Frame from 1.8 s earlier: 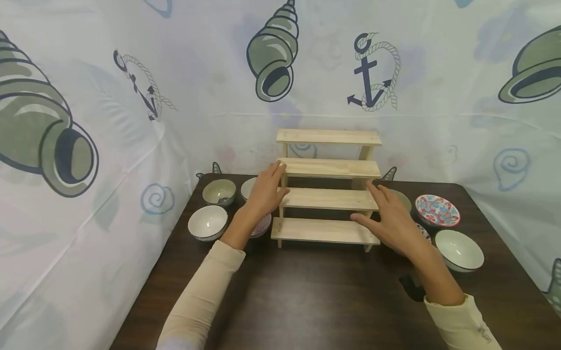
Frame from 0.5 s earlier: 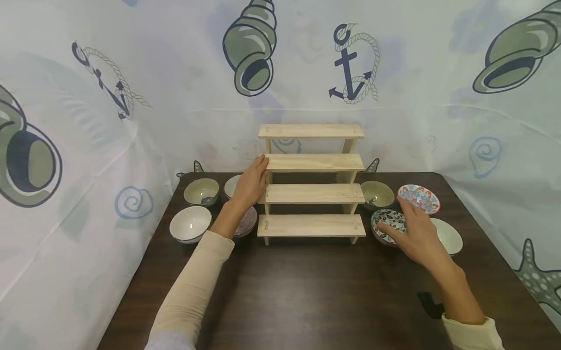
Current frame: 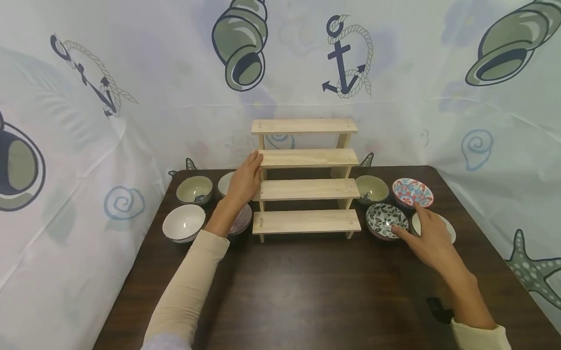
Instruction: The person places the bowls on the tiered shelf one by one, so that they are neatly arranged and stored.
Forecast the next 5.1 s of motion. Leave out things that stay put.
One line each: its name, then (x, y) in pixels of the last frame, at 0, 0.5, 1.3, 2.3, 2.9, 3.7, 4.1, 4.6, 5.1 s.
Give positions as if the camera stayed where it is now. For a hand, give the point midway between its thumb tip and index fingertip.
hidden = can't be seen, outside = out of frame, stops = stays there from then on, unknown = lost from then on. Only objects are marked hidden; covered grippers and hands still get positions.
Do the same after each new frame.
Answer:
white bowl with dark rim: (435, 229) (435, 229) (430, 227) (433, 226) (437, 221) (433, 210) (430, 204) (423, 195) (414, 188)
right hand: (396, 214) (410, 217) (419, 226) (424, 226) (428, 220) (421, 204) (416, 196) (410, 186) (401, 179)

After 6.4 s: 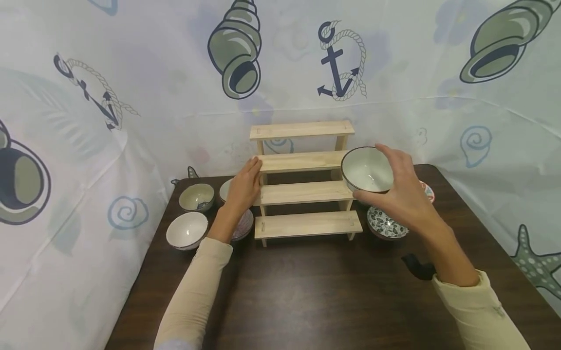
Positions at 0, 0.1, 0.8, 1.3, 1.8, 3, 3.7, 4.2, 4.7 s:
white bowl with dark rim: (367, 172) (363, 171) (337, 165) (329, 160) (319, 154) (299, 139) (289, 136) (288, 132) (287, 122)
right hand: (357, 167) (353, 166) (327, 162) (319, 156) (310, 151) (289, 137) (280, 132) (279, 128) (279, 118)

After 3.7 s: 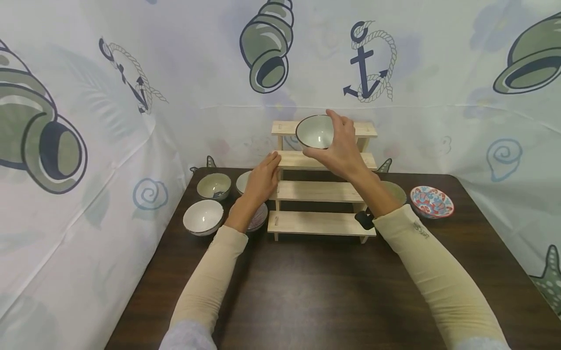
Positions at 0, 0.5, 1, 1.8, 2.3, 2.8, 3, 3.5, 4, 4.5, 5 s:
white bowl with dark rim: (316, 134) (315, 130) (314, 121) (314, 115) (308, 112) (302, 106) (299, 107) (296, 112) stops
right hand: (308, 130) (306, 126) (306, 116) (306, 109) (299, 106) (294, 99) (290, 100) (287, 105) (290, 106) (303, 114) (312, 123)

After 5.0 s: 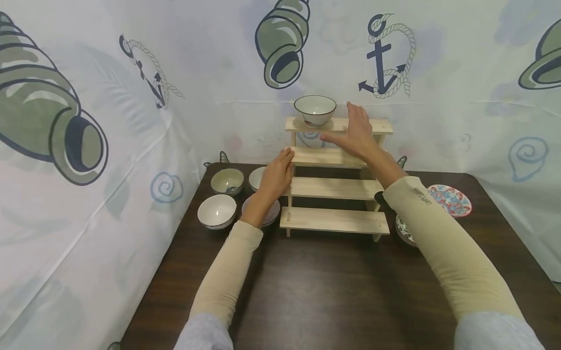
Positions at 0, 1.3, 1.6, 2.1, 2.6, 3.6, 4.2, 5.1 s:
right hand: (327, 118) (349, 130) (350, 132) (359, 137) (374, 141) (413, 152) (434, 166) (440, 186)

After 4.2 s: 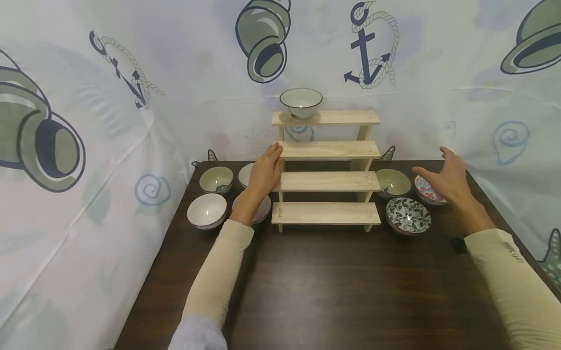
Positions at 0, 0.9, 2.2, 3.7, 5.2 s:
red and blue floral bowl: (431, 191) (431, 191) (432, 185) (453, 180) (442, 155)
right hand: (421, 156) (428, 175) (424, 184) (441, 182) (439, 154)

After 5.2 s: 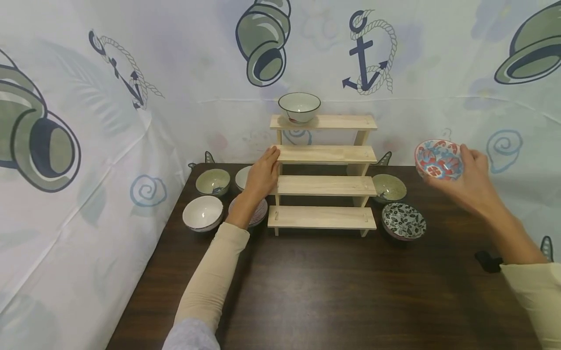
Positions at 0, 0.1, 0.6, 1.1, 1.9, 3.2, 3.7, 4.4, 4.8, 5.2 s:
red and blue floral bowl: (440, 162) (439, 160) (432, 152) (421, 142) (403, 128) (384, 112) (374, 108) (366, 102) (359, 101) (352, 102)
right hand: (435, 160) (434, 158) (426, 149) (415, 139) (398, 125) (381, 107) (368, 104) (360, 99) (355, 99) (349, 98)

